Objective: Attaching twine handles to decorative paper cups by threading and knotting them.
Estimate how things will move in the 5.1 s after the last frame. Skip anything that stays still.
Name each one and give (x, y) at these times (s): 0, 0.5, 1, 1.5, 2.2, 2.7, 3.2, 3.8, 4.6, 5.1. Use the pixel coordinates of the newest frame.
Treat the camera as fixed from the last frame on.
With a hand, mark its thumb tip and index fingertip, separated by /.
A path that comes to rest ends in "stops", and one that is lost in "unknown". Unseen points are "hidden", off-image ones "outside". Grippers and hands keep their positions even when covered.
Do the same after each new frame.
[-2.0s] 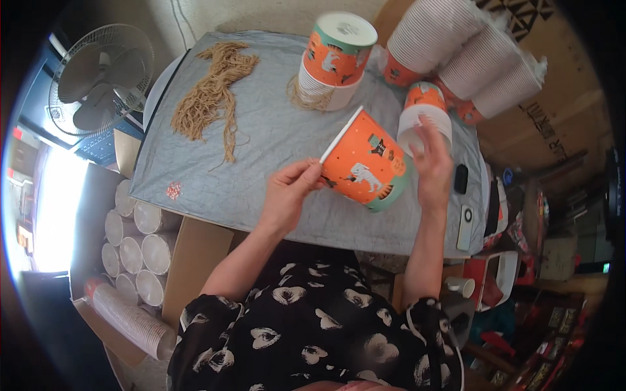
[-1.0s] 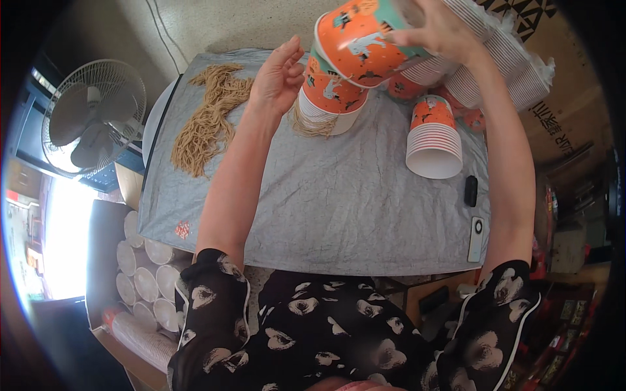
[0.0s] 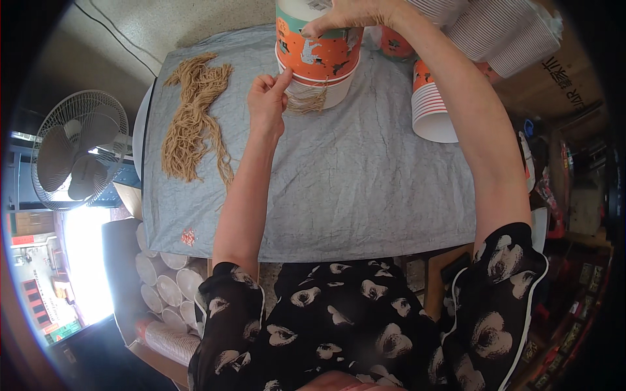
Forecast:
left hand: (289, 70)/(273, 84) (299, 80)/(284, 91) (315, 94)/(294, 92) (324, 90)/(301, 87) (319, 89)/(299, 89) (322, 96)/(303, 91) (262, 79)/(268, 75) (262, 42)/(264, 41) (285, 122)/(283, 117) (312, 97)/(303, 92)

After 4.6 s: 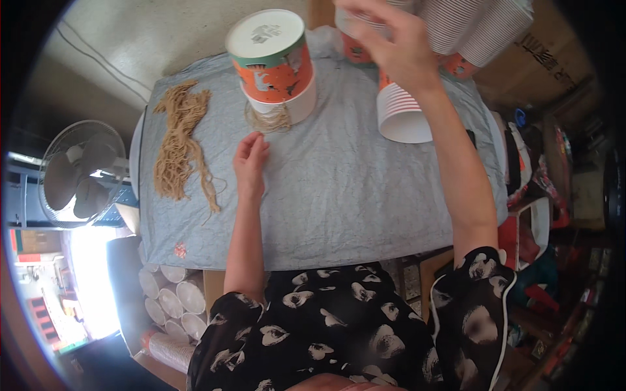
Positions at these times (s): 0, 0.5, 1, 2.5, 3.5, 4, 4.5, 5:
orange decorative paper cup: (406, 124) (406, 124) (406, 124) (388, 171) (321, 207) (311, 206) (310, 205) (331, 198)
left hand: (259, 139)/(259, 134) (280, 114)/(271, 110) (264, 121)/(255, 113) (343, 168)/(345, 159) (290, 209)/(297, 201) (286, 211)/(293, 204) (290, 206)/(292, 201) (213, 227)/(217, 225)
right hand: (347, 31)/(347, 2) (437, 147)/(434, 141) (435, 153)/(436, 147) (409, 225)/(434, 154) (312, 225)/(329, 163) (303, 225)/(317, 166) (306, 223)/(321, 165) (320, 203)/(351, 153)

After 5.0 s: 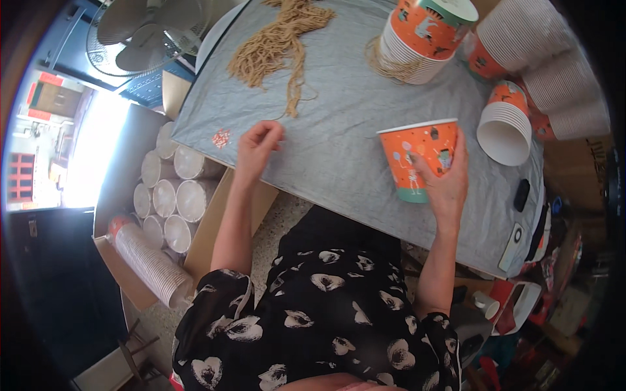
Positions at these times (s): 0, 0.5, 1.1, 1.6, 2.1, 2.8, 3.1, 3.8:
orange decorative paper cup: (421, 158) (422, 160) (424, 161) (419, 129) stops
piece of tan twine: hidden hidden hidden hidden hidden (394, 197) (415, 190) (420, 208)
left hand: (278, 129)/(282, 129) (215, 135)/(211, 131) (393, 172)/(400, 155) (324, 111)/(325, 93) (336, 149)/(335, 147) (370, 193)/(369, 188) (366, 175)/(365, 172) (393, 207)/(398, 204)

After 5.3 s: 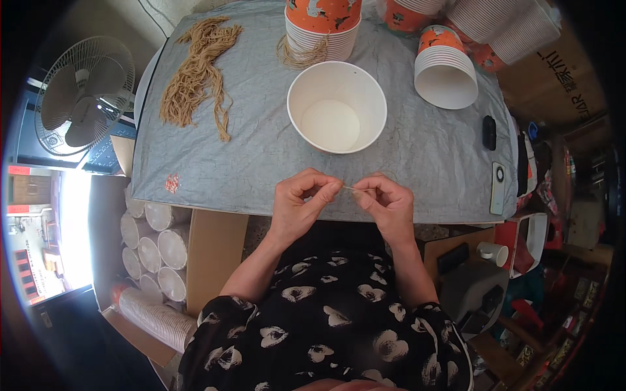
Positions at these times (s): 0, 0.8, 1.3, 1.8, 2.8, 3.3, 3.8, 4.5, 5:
orange decorative paper cup: (336, 108) (345, 140) (344, 146) (344, 142) (322, 121) (317, 122) stops
piece of tan twine: (349, 189) (361, 181) (344, 188) (342, 183) (342, 166) (362, 186) (370, 174) (366, 172) (355, 173)
left hand: (334, 188)/(338, 187) (317, 191)/(326, 184) (316, 199)/(328, 191) (313, 198)/(332, 188) (319, 170)/(328, 163) (357, 172)/(365, 167) (367, 171)/(359, 184) (346, 179)/(350, 173) (341, 182)/(346, 172)
right hand: (358, 191)/(355, 187) (369, 176)/(370, 179) (351, 183)/(353, 188) (350, 181)/(349, 182) (346, 177)/(348, 177) (374, 197)/(373, 193) (381, 175)/(372, 176) (379, 169)/(373, 168) (360, 165)/(354, 168)

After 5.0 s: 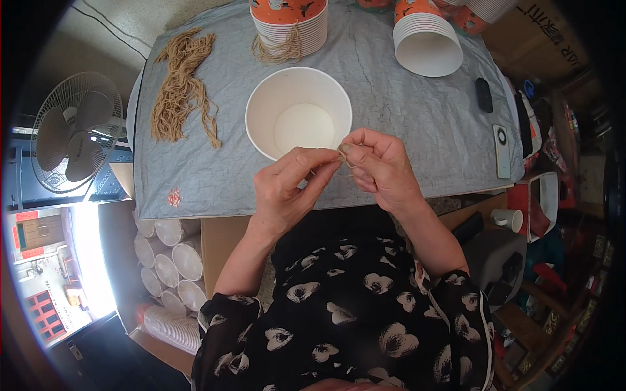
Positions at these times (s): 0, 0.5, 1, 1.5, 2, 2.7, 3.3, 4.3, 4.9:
piece of tan twine: (344, 156) (338, 156) (332, 146) (331, 150) (335, 153) (341, 163) (333, 165) (337, 173) (340, 165)
left hand: (332, 168)/(334, 156) (326, 165)/(328, 156) (315, 154)/(315, 147) (321, 156)/(322, 147) (329, 159)/(330, 151) (331, 165)/(333, 157) (328, 169)/(325, 166) (330, 172)/(327, 169) (329, 167)/(327, 162)
right hand: (347, 147)/(343, 152) (338, 145)/(335, 152) (349, 148)/(346, 139) (335, 163)/(339, 154) (342, 157)/(339, 156) (343, 152)/(335, 152) (340, 165)/(337, 163) (338, 167)/(339, 167) (346, 156)/(335, 155)

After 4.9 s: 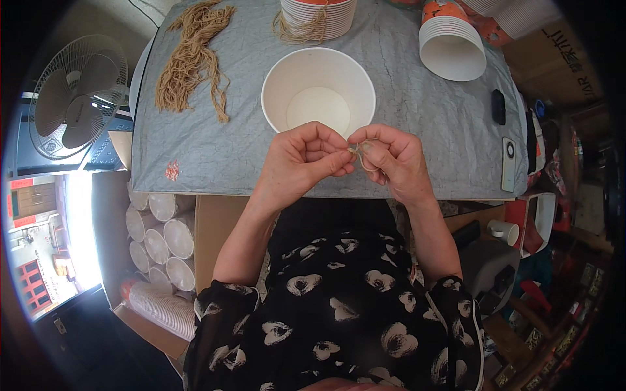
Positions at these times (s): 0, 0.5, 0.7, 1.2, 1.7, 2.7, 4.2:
piece of tan twine: (357, 153) (352, 156) (354, 157) (357, 153) (359, 146) (359, 143) (358, 140)
left hand: (346, 154)/(344, 149) (347, 158)/(342, 151) (348, 159)/(343, 155) (345, 155)/(341, 151) (343, 150)/(346, 137) (343, 143)/(345, 137) (348, 146)/(357, 148)
right hand: (365, 145)/(353, 143) (356, 154)/(354, 151) (355, 153)/(357, 154) (367, 148)/(358, 143) (368, 137)/(360, 140) (375, 131)/(365, 139) (371, 131)/(365, 138)

